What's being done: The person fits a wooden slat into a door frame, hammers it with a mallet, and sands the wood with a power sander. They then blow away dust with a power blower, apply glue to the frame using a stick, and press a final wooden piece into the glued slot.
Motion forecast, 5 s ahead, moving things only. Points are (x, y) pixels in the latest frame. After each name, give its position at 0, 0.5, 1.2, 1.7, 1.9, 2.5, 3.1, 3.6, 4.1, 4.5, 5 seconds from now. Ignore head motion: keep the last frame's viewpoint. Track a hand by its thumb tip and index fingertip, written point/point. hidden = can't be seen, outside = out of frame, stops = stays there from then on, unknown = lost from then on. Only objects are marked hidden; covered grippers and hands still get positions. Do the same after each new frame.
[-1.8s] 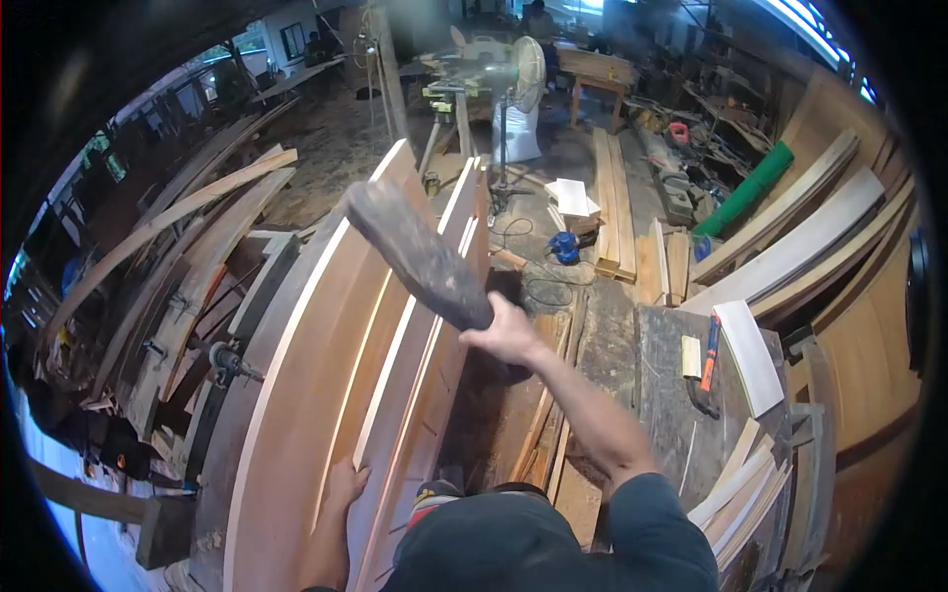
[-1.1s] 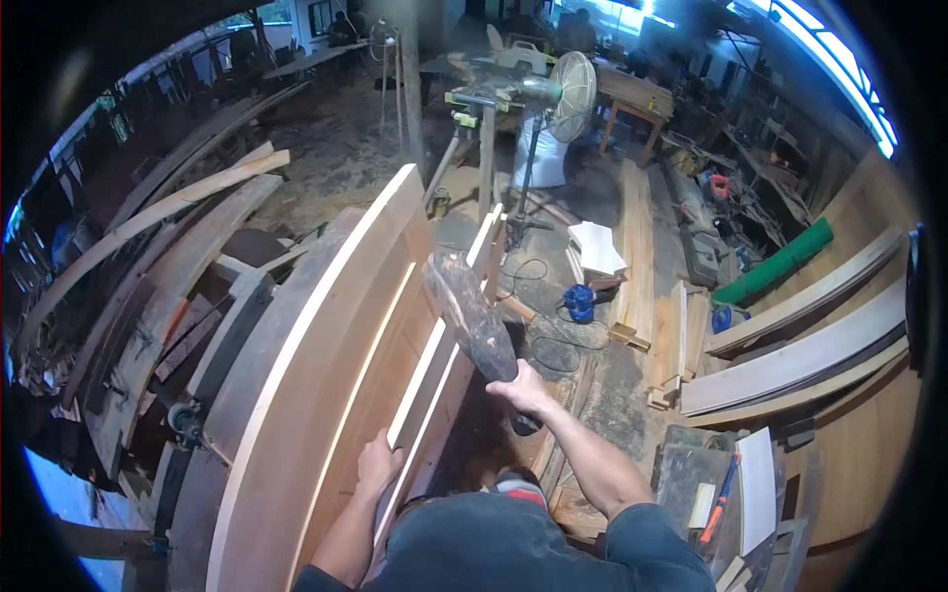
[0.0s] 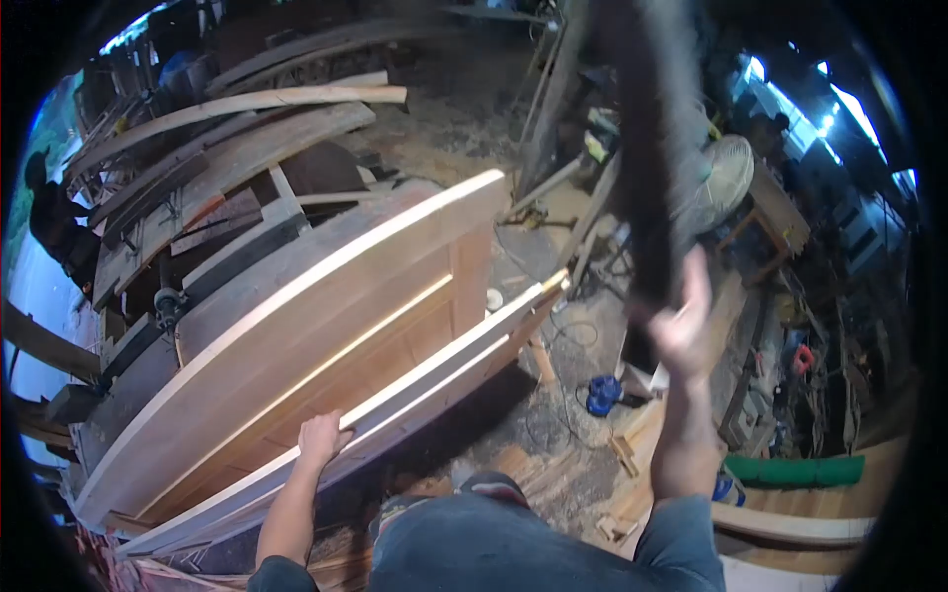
dark wooden mallet: (652, 163) (496, 349) (498, 357) (628, 206) (526, 302) (610, 214) (520, 333) (339, 452) (260, 461) (255, 507) (131, 520)
left hand: (353, 433)/(338, 423) (356, 440)/(342, 430) (360, 443)/(348, 428) (358, 440)/(346, 430) (358, 438)/(344, 429) (357, 438)/(346, 429) (326, 460)/(315, 449) (226, 515)/(222, 507) (191, 532)/(184, 523) (169, 538)/(166, 533) (123, 556)/(120, 548)
right hand: (627, 293)/(656, 243) (518, 424)/(542, 395) (529, 419)/(553, 392) (587, 345)/(620, 307) (528, 405)/(557, 370) (560, 347)/(589, 314) (531, 409)/(545, 388) (376, 513)/(395, 487) (286, 549)/(296, 519) (274, 566)/(285, 539) (158, 564)/(164, 557)

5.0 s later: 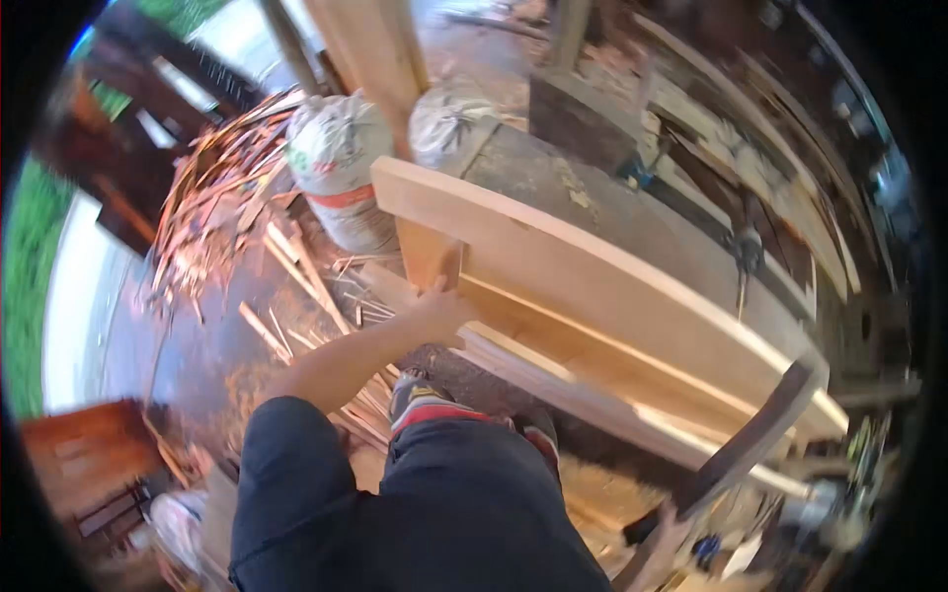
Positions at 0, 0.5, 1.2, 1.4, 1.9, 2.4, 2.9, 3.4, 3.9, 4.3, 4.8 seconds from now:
dark wooden mallet: (744, 444) (511, 375) (500, 359) (515, 354) (535, 382) (791, 483) (634, 461) hidden (744, 489) hidden (806, 535)
left hand: (468, 341)/(465, 321) (412, 311)/(438, 300) (411, 309)/(424, 307) (412, 306)/(421, 305) (412, 302)/(427, 303) (417, 313)/(428, 310) (439, 336)/(459, 324) (647, 443)/(653, 430) (676, 458)/(684, 446) (735, 481)/(739, 471) (755, 487)/(757, 477)
right hand: (680, 484)/(690, 481) (472, 439)/(505, 441) (456, 431)/(490, 436) (460, 428)/(493, 432) (479, 438)/(517, 446) (614, 502)/(661, 509) (567, 508)/(583, 516) (776, 551)/(787, 557) (706, 529)/(709, 530) (814, 532)/(822, 536) (786, 551)/(783, 554)

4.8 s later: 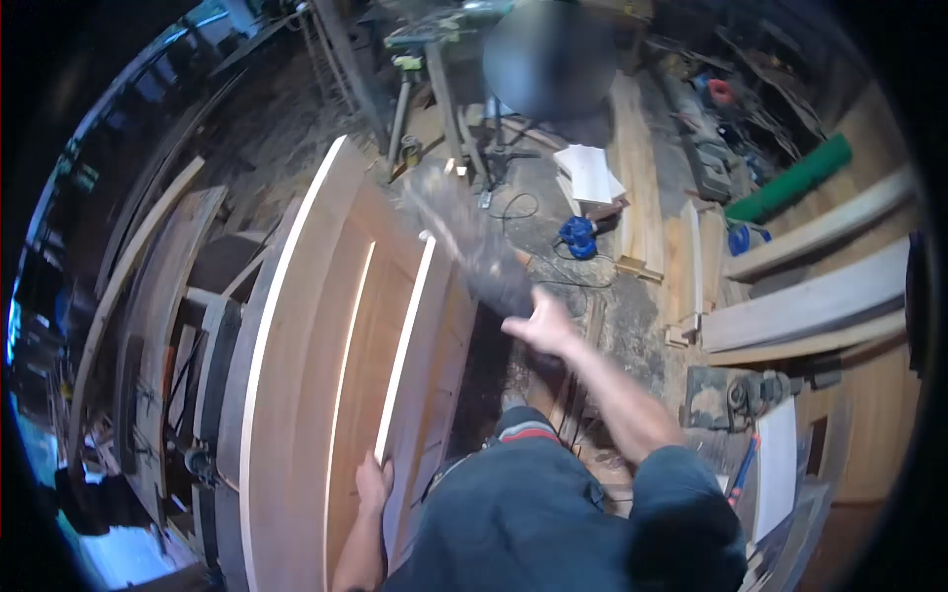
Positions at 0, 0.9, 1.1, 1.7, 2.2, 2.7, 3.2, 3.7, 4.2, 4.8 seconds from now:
dark wooden mallet: (474, 249) (416, 104) outside (419, 188) (440, 227) (435, 68) (443, 256) (447, 268) (485, 130) (427, 352)
left hand: (390, 460)/(378, 455) (396, 421)/(383, 420) (396, 422)/(382, 421) (398, 424)/(385, 423) (401, 425)/(387, 421) (399, 424)/(384, 418) (400, 421)/(386, 418) (389, 420)/(377, 416) (392, 446)/(379, 443) (388, 483)/(377, 480)
right hand: (504, 323)/(522, 297) (475, 185)/(481, 156) (415, 46)/(436, 26) (478, 251)/(488, 221) (489, 256)/(500, 229) (468, 150)/(477, 113) (494, 311)/(504, 287) (482, 330)/(490, 311) (554, 227)/(558, 187) (485, 406)/(494, 369)

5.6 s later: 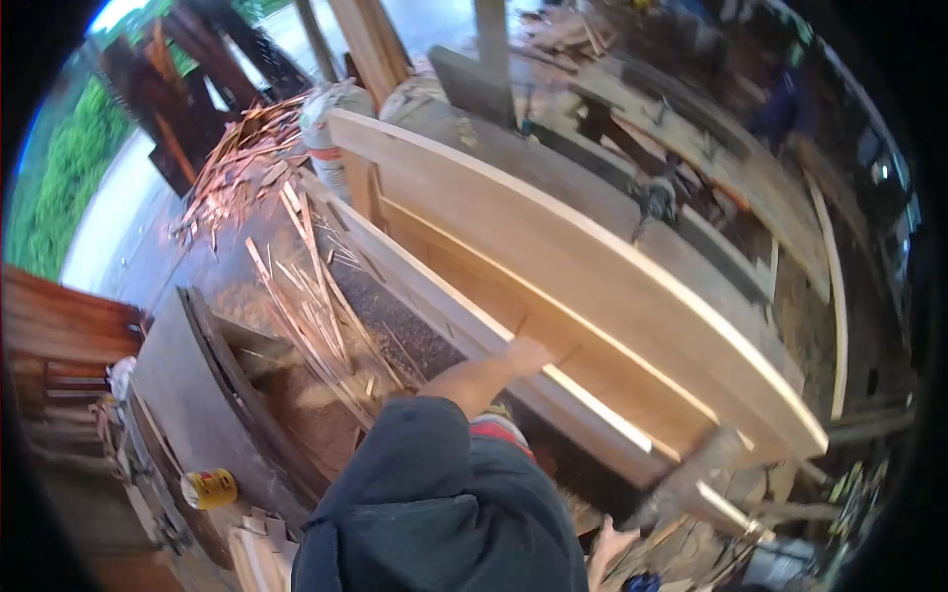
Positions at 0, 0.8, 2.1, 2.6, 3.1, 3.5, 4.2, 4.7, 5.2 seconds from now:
dark wooden mallet: (681, 481) hidden (323, 175) (367, 254) (338, 253) (259, 231) (272, 185) (263, 199) (236, 176)
left hand: (536, 367)/(539, 364) (367, 239)/(373, 231) (307, 183)/(317, 181) (302, 182)/(312, 177) (299, 174)/(308, 176) (304, 174)/(311, 180) (303, 177)/(315, 181) (302, 178)/(315, 182) (300, 185)/(314, 185)
right hand: (625, 521)/(655, 530) (415, 346)/(451, 350) (275, 214)/(292, 220) (316, 268)/(330, 288) (291, 267)/(296, 280) (223, 232)/(226, 246) (236, 202)/(252, 215) (229, 224)/(240, 232) (213, 193)/(215, 208)

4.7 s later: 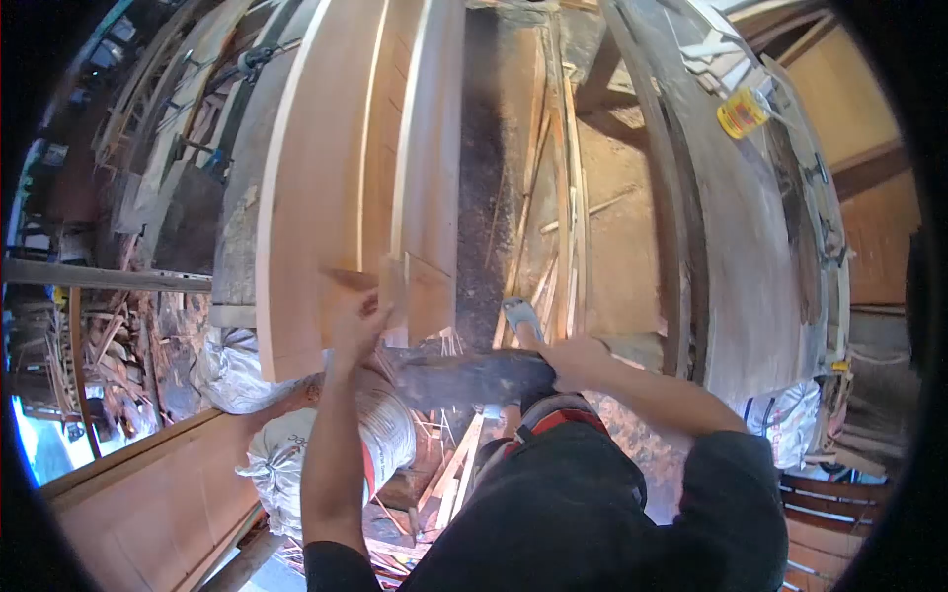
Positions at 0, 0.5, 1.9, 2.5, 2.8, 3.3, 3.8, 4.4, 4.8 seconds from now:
dark wooden mallet: (474, 379) (469, 41) (460, 120) outside (431, 10) outside hidden outside outside
left hand: (391, 304)/(386, 292) (403, 290)/(391, 281) (408, 281)/(397, 271) (420, 137)/(407, 145) (423, 135)/(408, 144) (436, 37)/(424, 44) outside outside outside
right hand: (558, 393)/(549, 364) (552, 160)/(562, 116) (528, 170)/(529, 152) outside (482, 23)/(490, 13) outside unknown

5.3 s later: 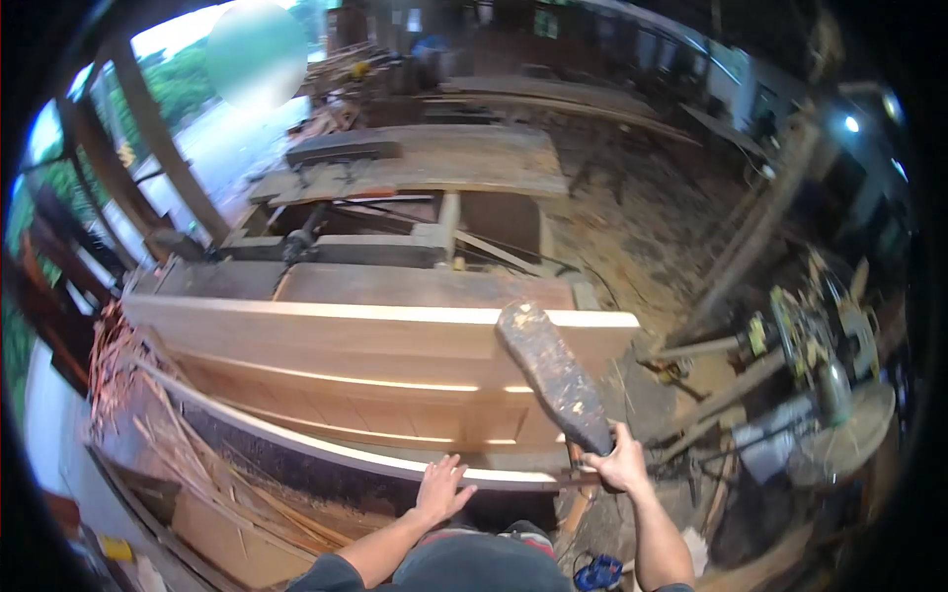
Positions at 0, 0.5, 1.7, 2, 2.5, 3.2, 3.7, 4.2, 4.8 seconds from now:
dark wooden mallet: (557, 377) (451, 282) (465, 285) stops
orange disc power sander: (580, 434) (580, 434) (580, 434) (580, 434) (580, 434) (580, 434) (582, 430) (655, 424) (545, 333)
left hand: (474, 488)/(465, 468) outside outside outside (555, 542)/(546, 553) (585, 464)/(578, 469) (581, 457)/(570, 469) (609, 444)/(601, 447) (534, 493)/(526, 489)
right hand: (586, 456)/(609, 431) (492, 298)/(487, 276) outside outside (638, 589)/outside (608, 469)/(609, 472) (577, 458)/(583, 455) (662, 460)/(663, 451) (582, 349)/(573, 320)

